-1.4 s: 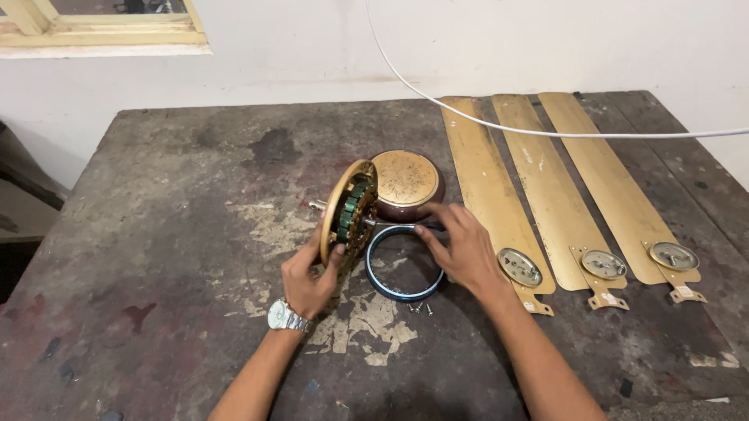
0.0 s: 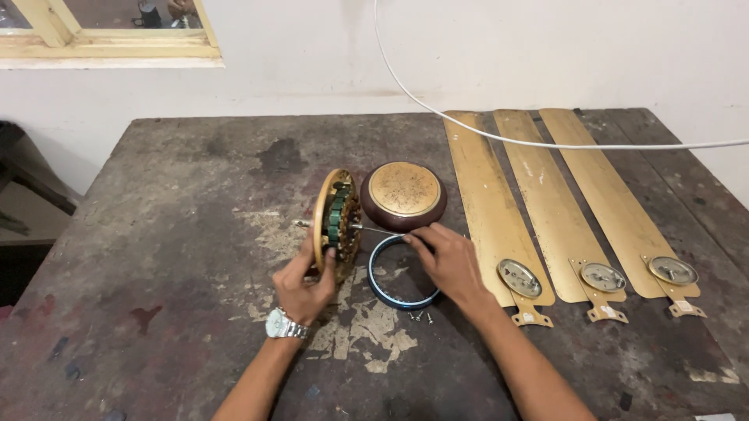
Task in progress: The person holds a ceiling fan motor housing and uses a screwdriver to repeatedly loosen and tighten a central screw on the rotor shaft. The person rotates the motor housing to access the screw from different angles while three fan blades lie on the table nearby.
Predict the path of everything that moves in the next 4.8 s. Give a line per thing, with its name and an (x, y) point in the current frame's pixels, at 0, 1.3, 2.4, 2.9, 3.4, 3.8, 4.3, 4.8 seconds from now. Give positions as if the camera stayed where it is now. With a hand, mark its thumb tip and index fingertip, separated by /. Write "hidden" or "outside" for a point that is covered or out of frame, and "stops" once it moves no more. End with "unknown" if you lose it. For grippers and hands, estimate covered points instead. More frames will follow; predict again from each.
right hand: (409, 240)/(413, 234) (406, 253)/(414, 238) stops

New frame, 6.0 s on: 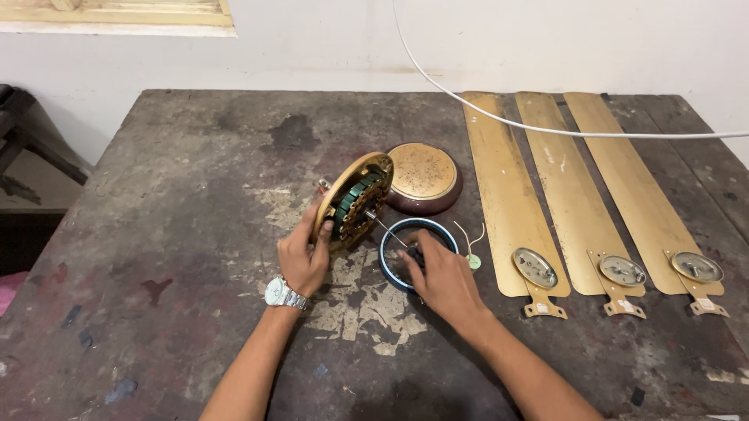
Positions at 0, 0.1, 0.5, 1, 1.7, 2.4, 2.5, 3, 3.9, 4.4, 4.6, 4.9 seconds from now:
right hand: (401, 253)/(411, 240) (407, 251)/(413, 242) (414, 240)/(399, 246) (408, 244)/(412, 239) (401, 252)/(405, 241) (405, 242)/(392, 248) (401, 243)/(392, 243) (412, 255)/(404, 234) (404, 244)/(398, 239) (407, 241)/(388, 248) (399, 253)/(396, 243) (402, 256)/(404, 235)

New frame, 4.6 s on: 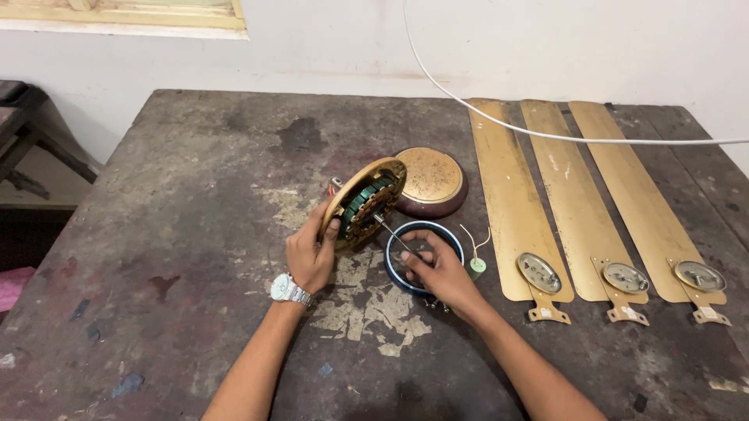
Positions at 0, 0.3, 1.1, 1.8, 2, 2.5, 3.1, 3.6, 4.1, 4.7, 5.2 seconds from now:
right hand: (405, 255)/(402, 244) (408, 257)/(410, 236) (414, 251)/(419, 238) (408, 249)/(423, 225) (414, 245)/(425, 228) (412, 249)/(418, 237) (408, 253)/(415, 239) (413, 244)/(412, 243) (414, 245)/(414, 235) (410, 252)/(410, 235) (411, 250)/(410, 230)

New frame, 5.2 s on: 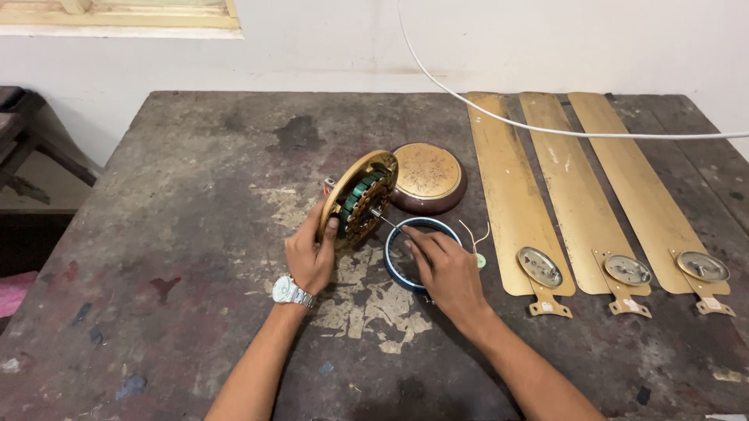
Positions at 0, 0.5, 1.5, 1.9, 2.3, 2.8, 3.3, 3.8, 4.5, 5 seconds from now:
right hand: (410, 248)/(408, 228) (413, 244)/(423, 235) (413, 246)/(418, 229) (415, 243)/(425, 230) stops

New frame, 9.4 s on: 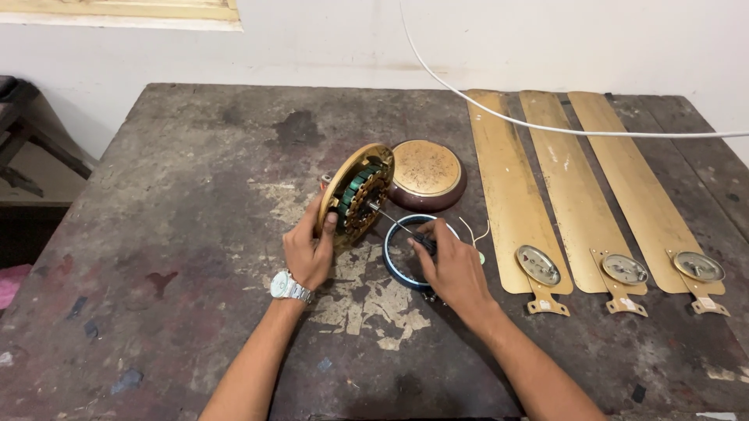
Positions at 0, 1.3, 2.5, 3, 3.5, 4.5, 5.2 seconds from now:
black-handled screwdriver: (407, 230) (409, 232) (409, 233) (404, 237) (408, 238) (423, 233) (410, 227)
right hand: (413, 241)/(425, 229) (414, 241)/(419, 225) (411, 243)/(420, 232) (410, 244)/(409, 237) (406, 246)/(409, 235) (428, 242)/(429, 234) (411, 238)/(406, 220)

